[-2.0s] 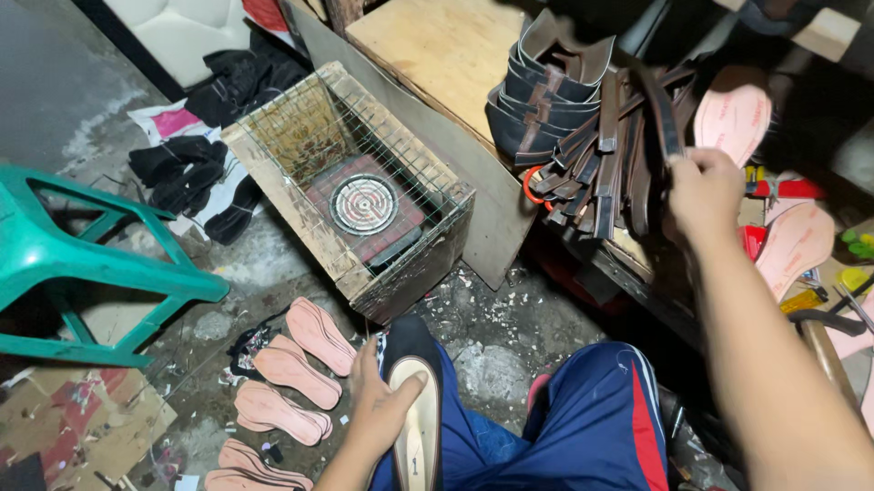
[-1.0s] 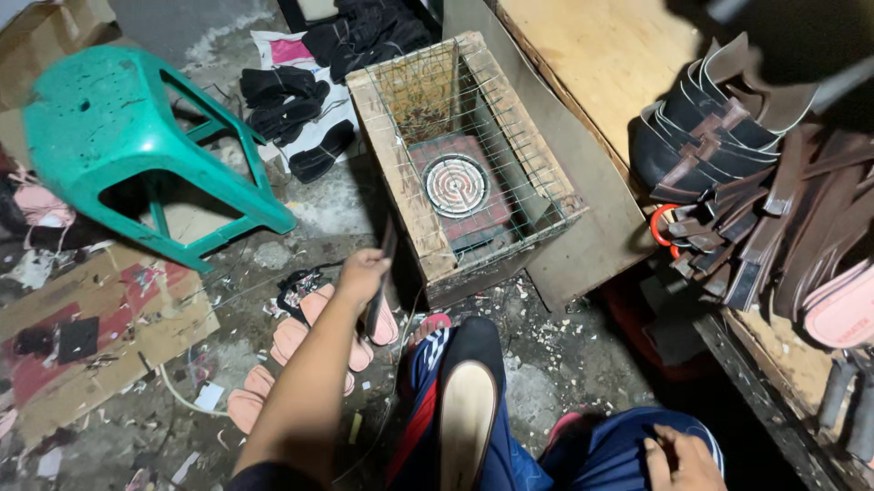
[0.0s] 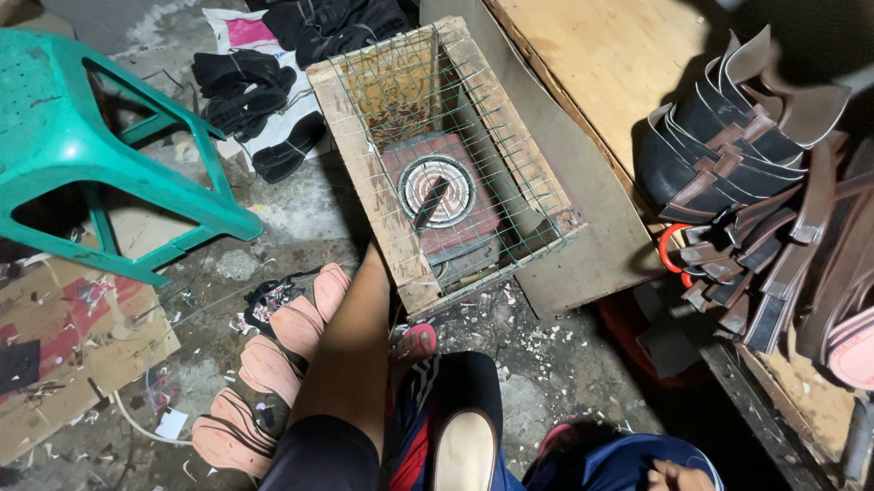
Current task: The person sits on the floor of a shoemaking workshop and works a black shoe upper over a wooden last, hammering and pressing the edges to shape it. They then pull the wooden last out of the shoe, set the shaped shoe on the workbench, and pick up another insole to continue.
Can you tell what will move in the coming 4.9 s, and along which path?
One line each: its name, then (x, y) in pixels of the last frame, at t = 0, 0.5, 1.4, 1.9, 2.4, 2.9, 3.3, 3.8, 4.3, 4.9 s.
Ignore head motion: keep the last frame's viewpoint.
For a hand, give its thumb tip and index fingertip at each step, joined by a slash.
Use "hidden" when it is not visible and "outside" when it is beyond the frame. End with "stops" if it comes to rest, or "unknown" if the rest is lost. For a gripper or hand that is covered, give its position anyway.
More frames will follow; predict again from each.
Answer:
black shoe on a wooden last: (467, 434) (467, 434) (467, 434) (467, 434) (467, 434) (467, 434) (467, 434) (497, 452) (503, 459) (524, 449)
black and brown leather strap: (423, 214) (370, 220) (363, 214) (404, 433) outside outside outside outside outside outside
left hand: (391, 172)/(418, 165) (371, 182)/(376, 194) (366, 182)/(389, 172) (423, 463)/(447, 447) outside (380, 482)/outside outside outside outside outside
right hand: (645, 428)/(653, 427) (643, 436)/(651, 432) (640, 437)/(648, 431) outside/(598, 465) outside outside outside outside outside outside

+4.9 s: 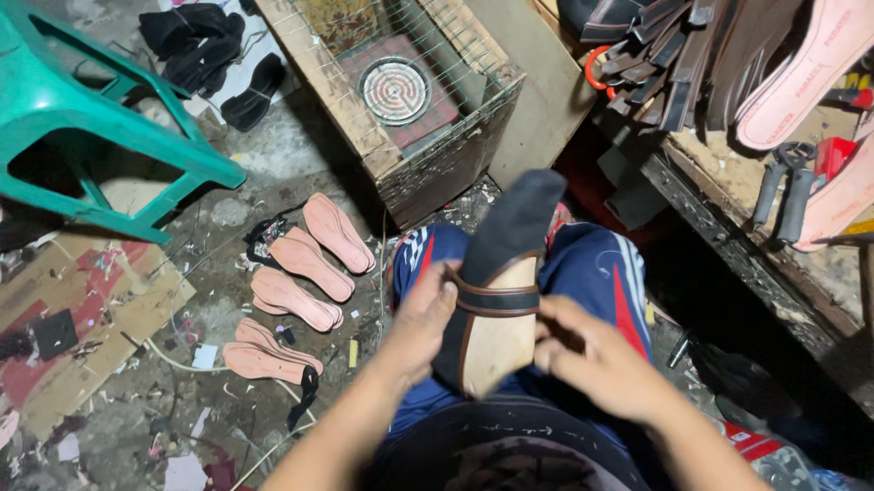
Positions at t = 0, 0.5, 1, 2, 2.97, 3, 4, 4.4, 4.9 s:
black shoe on a wooden last: (500, 286) (532, 286) (517, 288) (507, 292) (507, 293) (507, 292) (506, 296) (509, 289) (519, 280)
black and brown leather strap: (497, 300) (515, 301) (504, 253) (507, 289) (513, 298) (513, 297) (504, 265) (503, 263) (508, 272)
left hand: (450, 287)/(471, 269) (521, 311)/(511, 236) (522, 307)/(493, 240) (509, 302)/(498, 255) (500, 299)/(495, 289) (501, 298)/(496, 288) (496, 298)/(497, 260) (498, 289)/(498, 273) (494, 287)/(494, 272)
right hand: (538, 358)/(522, 306) (546, 315)/(536, 314) (518, 250)/(516, 240) (528, 278)/(510, 257) (525, 289)/(506, 268) (523, 289)/(506, 268) (512, 299)/(507, 272) (512, 294)/(507, 277) (812, 279)/(856, 254)

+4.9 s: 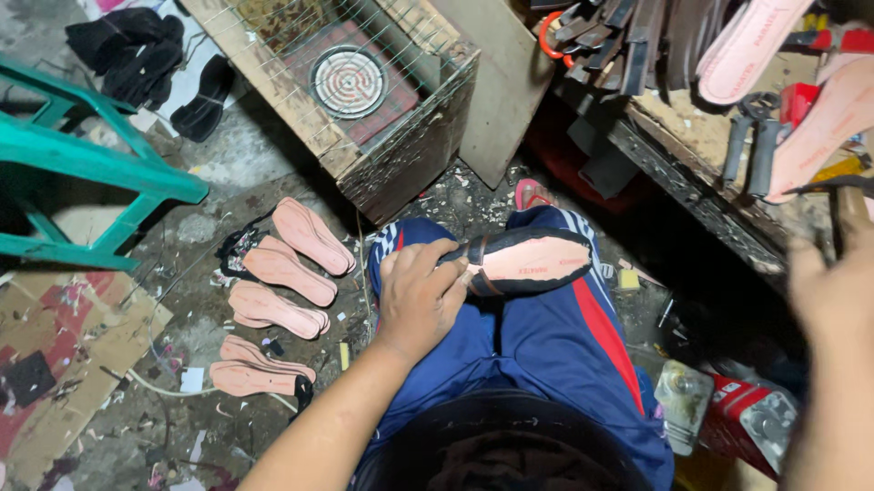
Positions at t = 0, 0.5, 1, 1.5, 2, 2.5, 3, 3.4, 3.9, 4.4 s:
black shoe on a wooden last: (498, 265) (516, 264) (502, 265) (492, 272) (498, 269) (520, 266) (516, 256) (548, 314) (549, 227) (532, 233)
black and brown leather strap: (477, 266) (497, 267) (483, 260) (483, 266) (485, 270) (501, 262) (519, 253) (548, 313) (547, 201) hidden
wooden-handled hammer: (852, 218) outside (542, 297) (618, 295) (543, 293) (794, 249) outside outside stops
left hand: (464, 283)/(462, 267) (485, 273)/(484, 252) (493, 298)/(472, 254) (489, 304)/(460, 249) (493, 303)/(462, 246) (505, 297)/(501, 230) (499, 268)/(540, 259) (530, 329)/(557, 278) (530, 217)/(543, 194) (491, 184)/(543, 197)
right hand: (785, 235)/(826, 204) (838, 273)/(868, 262) (560, 350)/(565, 297) (581, 326)/(608, 266) (552, 348)/(565, 292) (772, 302)/(826, 276) (853, 290)/outside (597, 349)/(598, 289) (622, 290)/(575, 252) (569, 314)/(572, 231)

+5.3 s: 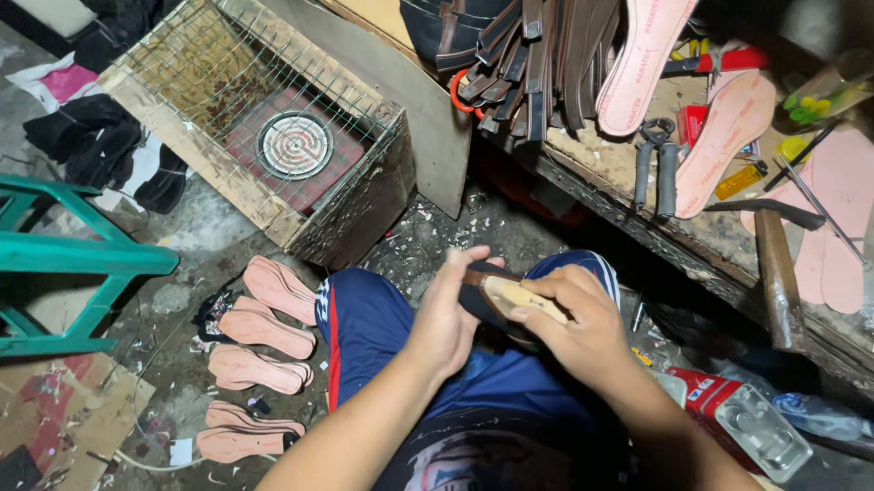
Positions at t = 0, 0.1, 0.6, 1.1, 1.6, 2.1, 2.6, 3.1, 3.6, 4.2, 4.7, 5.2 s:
black shoe on a wooden last: (512, 303) (519, 310) (514, 293) (498, 291) (507, 329) (528, 326) (761, 304) outside outside outside (476, 321) (469, 330)
black and brown leather strap: hidden hidden (531, 311) (527, 320) (524, 328) (536, 318) (774, 299) outside outside outside (482, 309) (473, 315)
wooden-handled hammer: (774, 259) (774, 259) (787, 238) (556, 319) (775, 237) (805, 262) stops
left hand: (451, 251)/(485, 248) (454, 240)/(481, 242) (432, 224)/(448, 230) (447, 235)/(454, 240) (445, 314)/(459, 302) (471, 374)/(495, 328) outside/(827, 464) outside outside (771, 290)/(772, 235) (436, 306)/(481, 303) (430, 316)/(477, 310)
right hand: (519, 315)/(527, 289) (567, 299)/(568, 276) (752, 285)/(793, 276) (539, 358)/(552, 317) (752, 285)/(804, 253) (719, 306)/(770, 268) (723, 418)/(686, 333) outside outside outside outside (828, 209)/outside

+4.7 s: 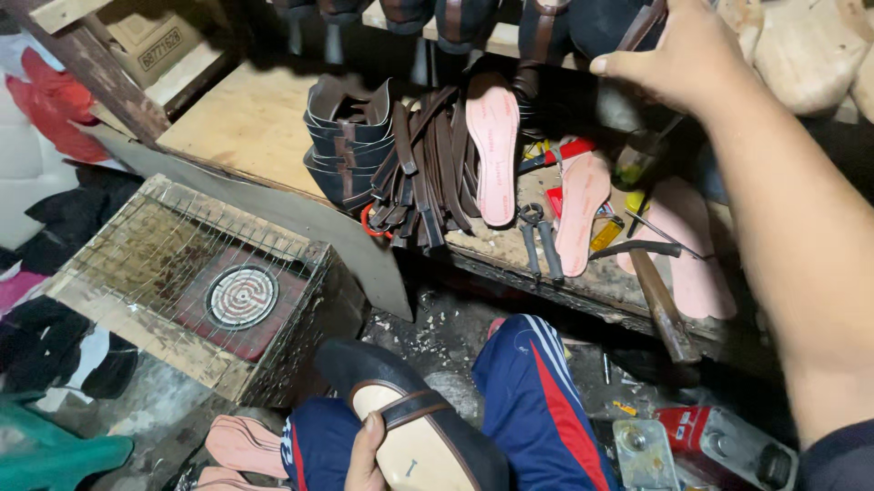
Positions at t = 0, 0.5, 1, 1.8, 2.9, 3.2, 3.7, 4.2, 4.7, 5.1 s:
black shoe on a wooden last: (414, 420) (413, 430) (422, 432) (474, 321) (610, 50) (610, 50) hidden hidden hidden hidden
black and brown leather strap: (412, 406) (409, 415) (417, 412) (465, 311) hidden hidden hidden hidden hidden hidden
nested stack of black shoe uppers: (621, 27) (657, 145) (686, 234) (661, 241) stops
bare wooden shoe last: (740, 25) (740, 25) (740, 25) (740, 25) (676, 37) (700, 42) (432, 380) (390, 426) stops
pink insole: (580, 211) (580, 211) (580, 211) (580, 211) (580, 211) (580, 211) (580, 211) (580, 211) (567, 206) (564, 203)
left hand: (369, 416)/(411, 401) (369, 428)/(412, 409) (381, 423)/(418, 409) (407, 392)/(419, 329) (351, 412)/(343, 402) (352, 417)/(343, 406) (470, 438)/(452, 397) (365, 464)/(356, 409) (369, 478)/(356, 425) (365, 475)/(351, 423)
right hand: (605, 72)/(650, 15) (602, 260)/(649, 217) (632, 323)/(672, 274) (532, 393)/(514, 323) (680, 29)/(703, 13) (692, 73)/(708, 19) (532, 393)/(504, 374) (517, 336)/(529, 298) (552, 260)/(569, 255) (541, 238)/(566, 245)

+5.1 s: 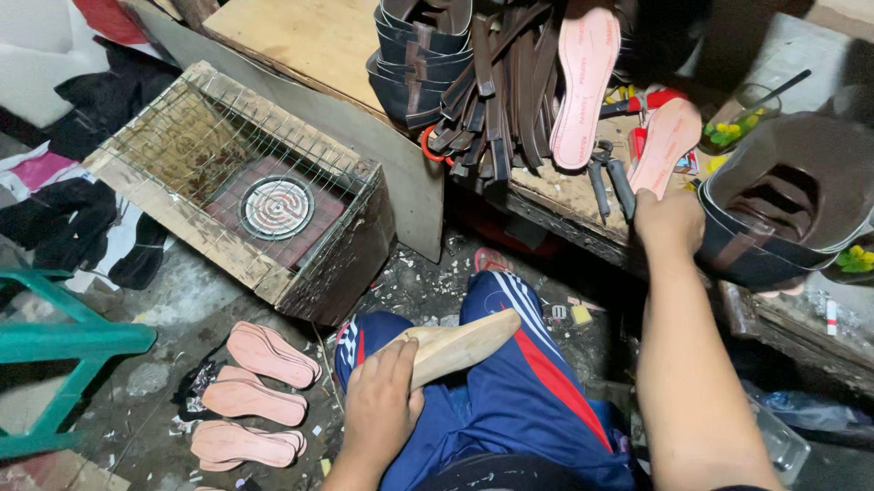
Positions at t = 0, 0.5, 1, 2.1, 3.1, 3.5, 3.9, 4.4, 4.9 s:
bare wooden shoe last: (448, 349) (436, 336) (442, 335) (399, 345) (396, 335) (395, 335) (395, 334) (427, 334) (403, 332)
pink insole: (664, 150) (699, 122) (474, 343) (432, 333) (411, 360) (405, 364) (407, 361) (442, 326) (433, 320)
left hand: (419, 391)/(412, 339) (409, 377)/(405, 326) (403, 387)/(404, 325) (373, 388)/(357, 331) (328, 389)/(330, 355) (326, 389)/(327, 355) (328, 385)/(330, 355) (378, 341)/(374, 324) (381, 365)/(365, 317)
right hand: (641, 181)/(662, 195) (654, 176)/(655, 196) (426, 404)/(425, 413) (400, 374)/(374, 340) (486, 341)/(483, 321) (476, 343)/(475, 321) (482, 336)/(482, 322) (494, 317)/(497, 286) (406, 351)/(393, 314)

